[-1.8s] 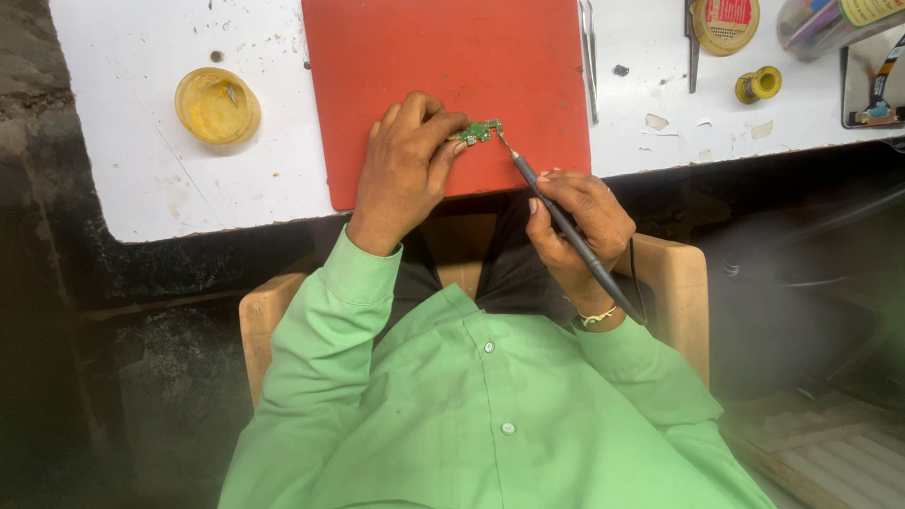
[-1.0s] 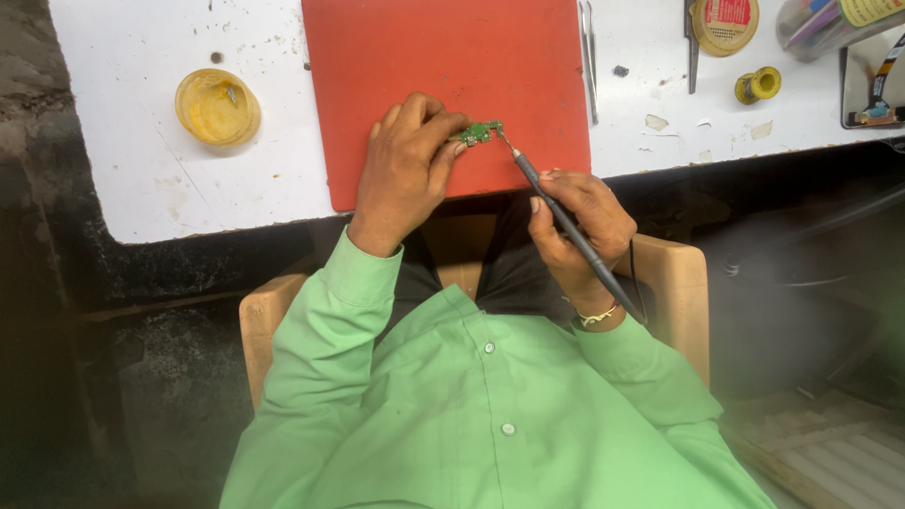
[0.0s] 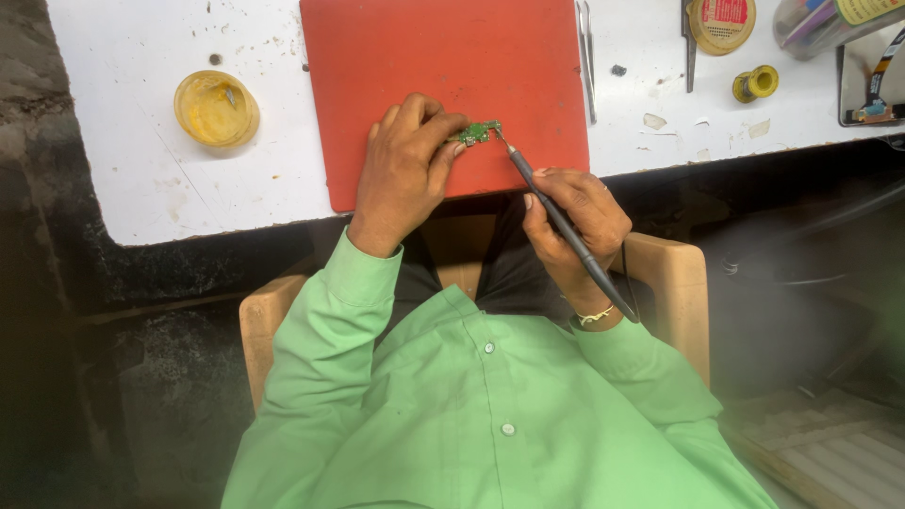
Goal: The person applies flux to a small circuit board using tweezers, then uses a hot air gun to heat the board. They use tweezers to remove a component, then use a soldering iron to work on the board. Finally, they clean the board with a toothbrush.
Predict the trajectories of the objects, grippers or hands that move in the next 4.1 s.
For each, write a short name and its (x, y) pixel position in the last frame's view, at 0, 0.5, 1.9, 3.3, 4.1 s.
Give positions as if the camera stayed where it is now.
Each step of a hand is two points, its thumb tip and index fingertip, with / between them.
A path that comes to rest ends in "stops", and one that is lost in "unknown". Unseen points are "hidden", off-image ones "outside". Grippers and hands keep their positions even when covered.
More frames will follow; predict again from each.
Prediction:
dark grey soldering iron: (556, 218) (557, 220) (556, 221) (660, 85) (626, 77)
right hand: (532, 192)/(540, 176) (532, 196)/(541, 179) (532, 201)/(540, 182) (687, 103)/(666, 85) (631, 131)/(652, 108)

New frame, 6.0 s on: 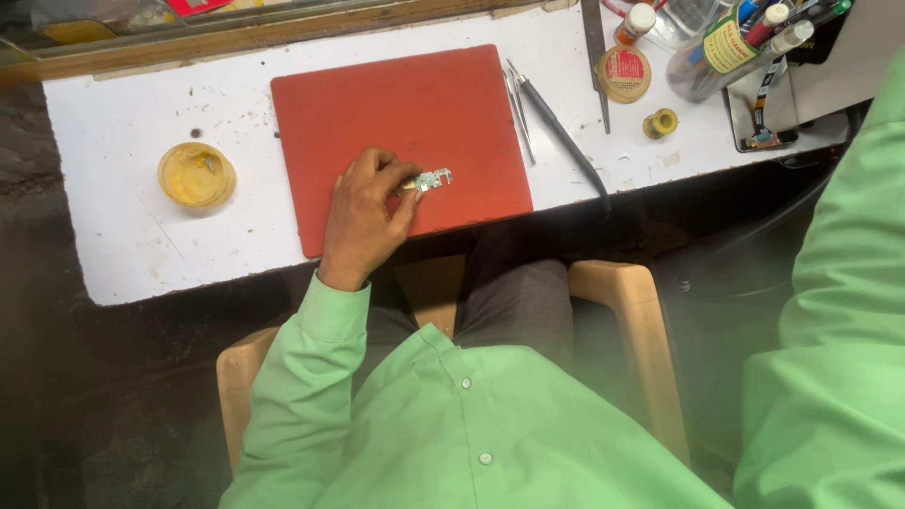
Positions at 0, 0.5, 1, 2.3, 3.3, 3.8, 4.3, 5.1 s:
white and purple toothbrush: hidden hidden (736, 151) (481, 236) (499, 227) (468, 242) (454, 231) (487, 204)

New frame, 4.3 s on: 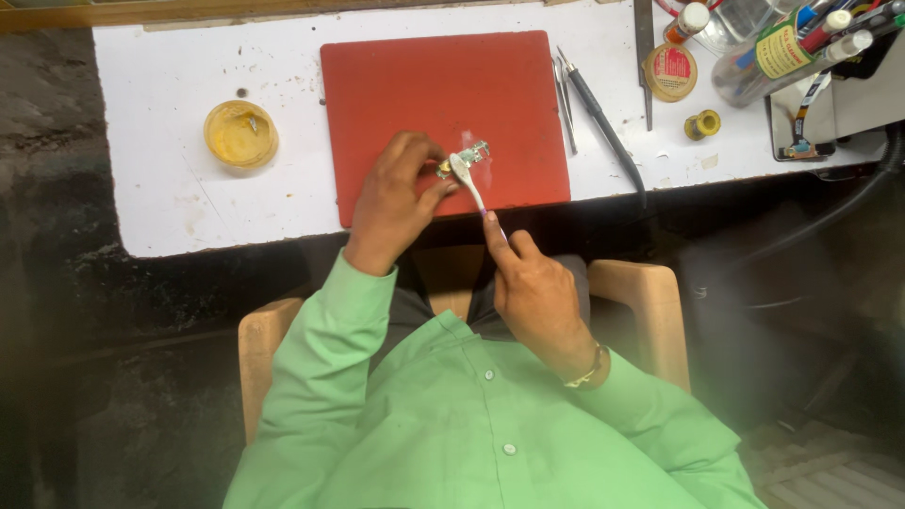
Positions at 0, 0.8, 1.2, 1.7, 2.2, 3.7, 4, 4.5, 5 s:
white and purple toothbrush: (485, 215) (521, 191) (523, 180) (535, 186) (551, 205) (507, 237) (499, 195) (503, 209) (512, 218)
left hand: (449, 181)/(438, 157) (452, 179)/(442, 166) (450, 173)/(444, 168) (449, 175)/(443, 168) (443, 171)/(442, 164) (466, 177)/(464, 169) stops
right hand: (504, 265)/(487, 213) (537, 237)/(520, 192) (530, 234)/(515, 183) (533, 240)/(516, 190) (559, 247)/(547, 203) (523, 286)/(511, 237) (513, 257)/(505, 209) (518, 267)/(510, 219) (525, 271)/(516, 222)

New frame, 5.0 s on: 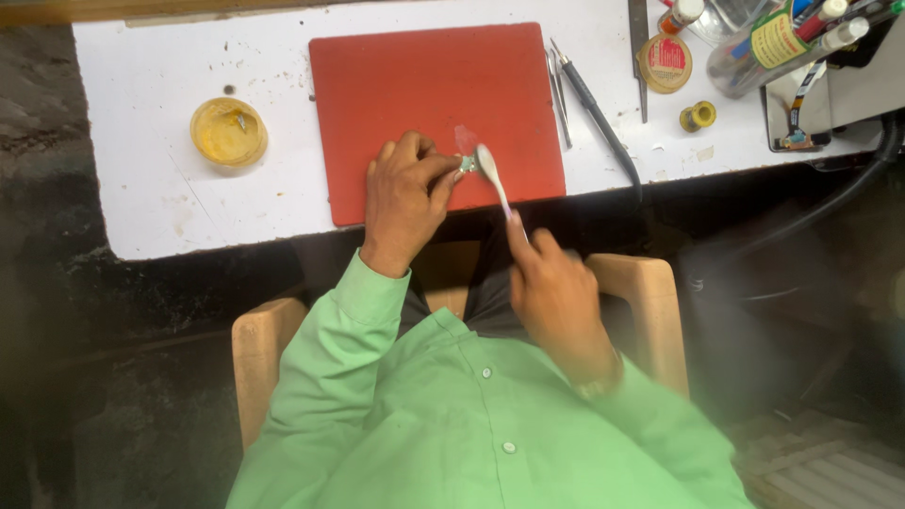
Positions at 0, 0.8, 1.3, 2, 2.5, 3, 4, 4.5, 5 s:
dark grey soldering iron: (593, 109) (593, 109) (593, 109) (593, 109) (593, 109) (593, 109) (556, 188) (555, 198) (572, 175)
white and purple toothbrush: (508, 213) (490, 182) (494, 189) (641, 134) (696, 89) stops
left hand: (461, 173)/(458, 165) (461, 173)/(458, 165) (461, 173)/(459, 164) (461, 173)/(455, 158) (460, 174)/(455, 161) (457, 175)/(455, 158) (563, 199)/(558, 197) (544, 200)/(561, 208) (392, 180)/(353, 162)
right hand: (521, 267)/(512, 218) (509, 240)/(501, 191) (508, 244)/(500, 197) (632, 161)/(644, 127) (685, 110)/(696, 81) (635, 124)/(647, 109) (575, 209)/(563, 193) (509, 300)/(533, 249) (556, 165)/(554, 141)

